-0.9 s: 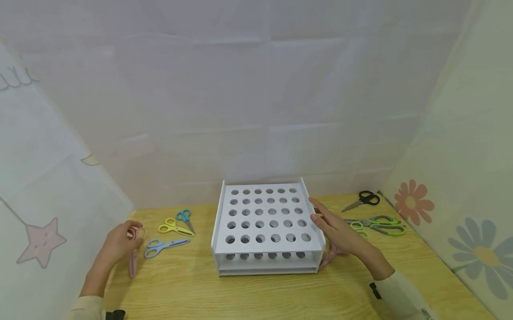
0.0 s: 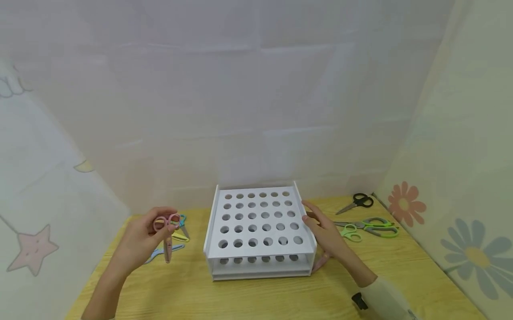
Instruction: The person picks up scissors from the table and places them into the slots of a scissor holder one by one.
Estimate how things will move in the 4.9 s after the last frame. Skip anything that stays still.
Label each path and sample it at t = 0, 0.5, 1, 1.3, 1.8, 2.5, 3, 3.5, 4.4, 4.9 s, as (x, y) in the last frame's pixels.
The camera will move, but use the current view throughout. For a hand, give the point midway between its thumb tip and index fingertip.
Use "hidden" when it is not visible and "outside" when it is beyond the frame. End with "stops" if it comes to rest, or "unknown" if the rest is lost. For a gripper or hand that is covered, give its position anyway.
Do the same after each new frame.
pink craft scissors: (167, 234) (200, 215) (217, 212) (218, 218) (225, 225) (226, 228) stops
left hand: (180, 221) (209, 203) (225, 201) (227, 208) (235, 226) (240, 225) (234, 214) (218, 207) (175, 233) (160, 245)
right hand: (309, 210) (306, 203) stops

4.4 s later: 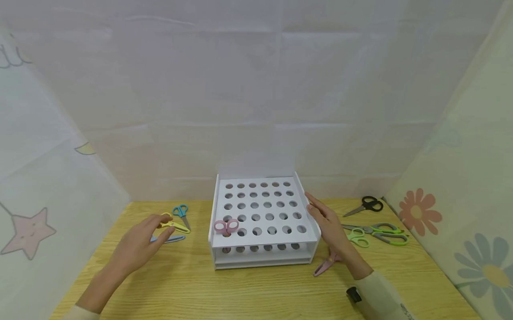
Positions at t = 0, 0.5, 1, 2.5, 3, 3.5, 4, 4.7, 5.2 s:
light blue craft scissors: (168, 239) (168, 239) (162, 240) (168, 231) (187, 212) (189, 196) (191, 190) (216, 194) (221, 200)
left hand: (177, 225) (161, 236) (157, 241) (166, 224) (188, 205) (191, 190) (192, 185) (217, 188) (226, 195)

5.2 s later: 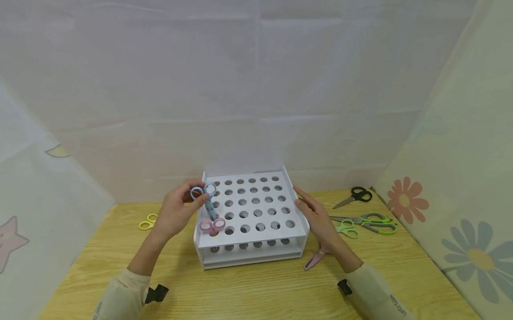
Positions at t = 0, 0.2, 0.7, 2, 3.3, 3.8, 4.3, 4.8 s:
light blue craft scissors: (207, 199) (210, 202) (214, 208) (213, 213) stops
left hand: (211, 193) (215, 198) (221, 210) (209, 193) (155, 217) (157, 224) stops

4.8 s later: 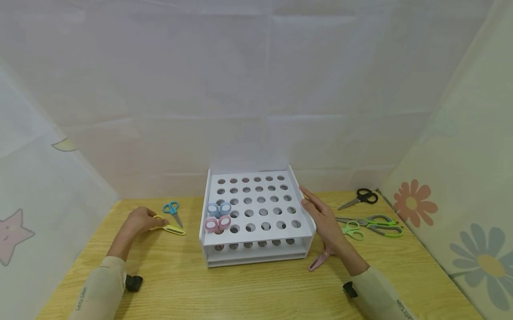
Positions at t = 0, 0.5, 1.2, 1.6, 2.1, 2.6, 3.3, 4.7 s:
yellow craft scissors: (166, 226) (167, 225) (171, 214) (175, 211) (182, 217) (198, 216) (227, 205) (239, 222)
left hand: (164, 220) (168, 215) (181, 199) (187, 195) (194, 196) (203, 197) (233, 193) (253, 221)

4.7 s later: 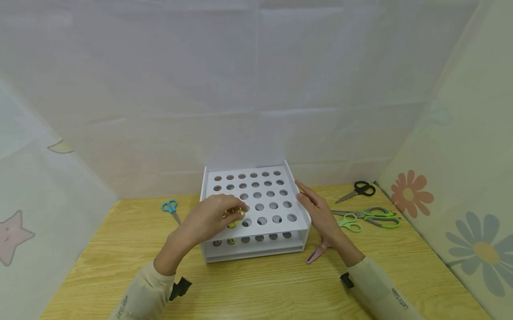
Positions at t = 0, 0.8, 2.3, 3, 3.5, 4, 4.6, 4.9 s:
teal-handled scissors: (172, 210) (172, 210) (172, 210) (174, 210) (174, 211) (174, 213) (171, 205) (170, 197)
left hand: (249, 216) (249, 213) (181, 180) (180, 202) (179, 208) (181, 208) (179, 199) (178, 190)

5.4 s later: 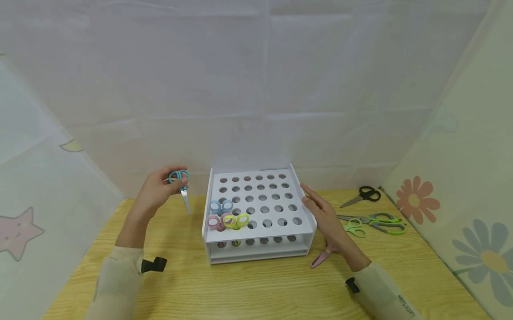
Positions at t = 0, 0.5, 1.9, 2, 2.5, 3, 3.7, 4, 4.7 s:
teal-handled scissors: (181, 184) (205, 188) (253, 212) (252, 213) (255, 216) (256, 217) (255, 218) (252, 222) (252, 222)
left hand: (190, 174) (216, 178) (267, 214) (267, 215) (269, 219) (270, 219) (268, 220) (256, 205) (207, 189)
right hand: (309, 192) (309, 192) (309, 193) (309, 193) (309, 193) (309, 193) (308, 193) (309, 193) (349, 209)

